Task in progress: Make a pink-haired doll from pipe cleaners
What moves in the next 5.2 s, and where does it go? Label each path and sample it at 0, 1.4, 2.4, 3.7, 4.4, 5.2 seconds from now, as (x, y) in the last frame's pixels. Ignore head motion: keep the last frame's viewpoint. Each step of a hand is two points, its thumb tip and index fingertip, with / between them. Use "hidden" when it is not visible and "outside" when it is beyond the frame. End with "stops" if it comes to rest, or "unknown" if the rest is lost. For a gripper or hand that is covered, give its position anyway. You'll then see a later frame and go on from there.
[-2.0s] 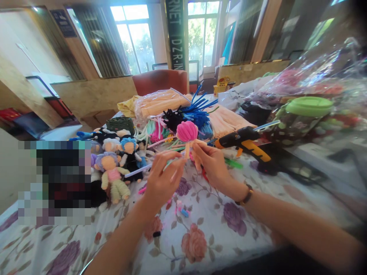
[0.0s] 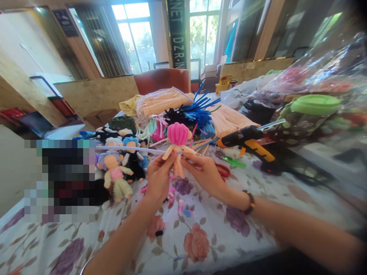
pink-haired pipe cleaner doll: (178, 146) (163, 141) (165, 141) (169, 142) (169, 142) (172, 143)
lavender pipe cleaner: (135, 149) (129, 156) (128, 164) (133, 182) (136, 177) (136, 179)
red-handled scissors: (222, 170) (199, 173) (188, 174) (188, 172) stops
left hand: (179, 153)/(175, 152) (165, 149)/(161, 149) (172, 151)/(164, 151) (173, 155)/(166, 160) stops
right hand: (181, 161)/(174, 156) (200, 176)/(206, 182) (178, 167)/(189, 188) (178, 169)/(191, 188) (183, 173)/(189, 186) (184, 180)/(193, 183)

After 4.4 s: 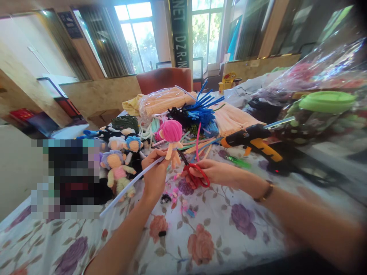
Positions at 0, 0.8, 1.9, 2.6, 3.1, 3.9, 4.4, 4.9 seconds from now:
lavender pipe cleaner: (139, 176) (139, 179) (136, 171) (133, 171) (138, 173) (139, 169) (138, 168) (135, 170)
red-handled scissors: (192, 170) (192, 170) (190, 167) (189, 168) (192, 170) (189, 169) (190, 169) (205, 153)
left hand: (177, 154)/(171, 158) (175, 155)/(171, 158) (172, 153)/(165, 154) (171, 154)/(163, 155) (178, 153)/(167, 156) (176, 153)/(165, 156) (172, 151)/(163, 154) (170, 150)/(162, 152)
right hand: (187, 173)/(193, 185) (188, 180)/(197, 183) (185, 165)/(188, 177) (183, 168)/(184, 180) (188, 182)/(196, 183) (183, 176)/(192, 182) (182, 169)/(185, 179) (204, 155)/(206, 160)

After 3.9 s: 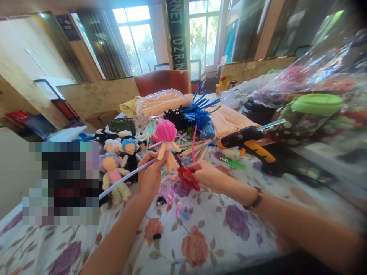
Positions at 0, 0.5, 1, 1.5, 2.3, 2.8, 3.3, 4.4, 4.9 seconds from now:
pink-haired pipe cleaner doll: (167, 142) (165, 142) (162, 143) (171, 145) (195, 147) (204, 142) (194, 147) (178, 151) (177, 153)
lavender pipe cleaner: (134, 173) (132, 172) (129, 173) (131, 171) (140, 163) (139, 159) (137, 174) (140, 171) (140, 171)
red-handled scissors: (184, 172) (184, 172) (201, 156) (206, 165) hidden hidden hidden hidden hidden
left hand: (171, 155)/(160, 158) (166, 154)/(159, 157) (165, 153)/(157, 155) (172, 156)/(163, 158) (178, 156)/(175, 159) (154, 146)/(165, 151) (157, 144)/(173, 150) (179, 156)/(177, 156) (184, 161)/(181, 153)
right hand: (178, 179)/(186, 184) (176, 172)/(180, 182) (199, 157)/(202, 162) (205, 158)/(201, 157) (192, 150)/(194, 158) (203, 143)/(200, 148) (193, 150)/(191, 156) (184, 165)/(181, 152) (190, 159)/(186, 144)

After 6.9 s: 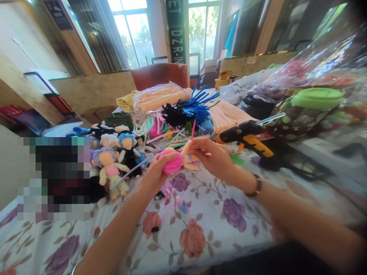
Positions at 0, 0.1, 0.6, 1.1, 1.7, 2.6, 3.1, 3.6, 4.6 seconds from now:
pink-haired pipe cleaner doll: (179, 160) (179, 160) (180, 170) (179, 171) (178, 167) (175, 162) (171, 158) stops
black and orange glue gun: (243, 133) (243, 133) (243, 133) (243, 133) (243, 133) (243, 133) (243, 133) (239, 133) (216, 145)
left hand: (179, 154)/(177, 156) (180, 155)/(177, 156) (187, 164)/(187, 160) (185, 163)/(186, 167) (182, 162)/(181, 165) (179, 159)/(179, 161) (173, 155)/(173, 157) (171, 156)/(172, 156) (173, 159)/(174, 159)
right hand: (191, 150)/(186, 147) (191, 150)/(186, 148) (190, 158)/(181, 156) (189, 156)/(182, 152) (186, 158)/(186, 161) (191, 153)/(187, 151) unknown

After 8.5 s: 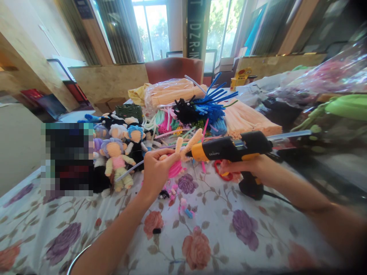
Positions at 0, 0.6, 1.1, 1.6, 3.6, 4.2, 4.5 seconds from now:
pink-haired pipe cleaner doll: (180, 158) (182, 158) (181, 158) (180, 158) (179, 152) (181, 150) (188, 154)
black and orange glue gun: (233, 149) (234, 149) (233, 150) (234, 148) (269, 139) stops
left hand: (180, 156)/(180, 158) (182, 156)/(182, 160) (182, 156)/(181, 160) (179, 155)/(179, 158) (180, 152)/(176, 153) (180, 149)/(177, 148) (186, 153)/(184, 153)

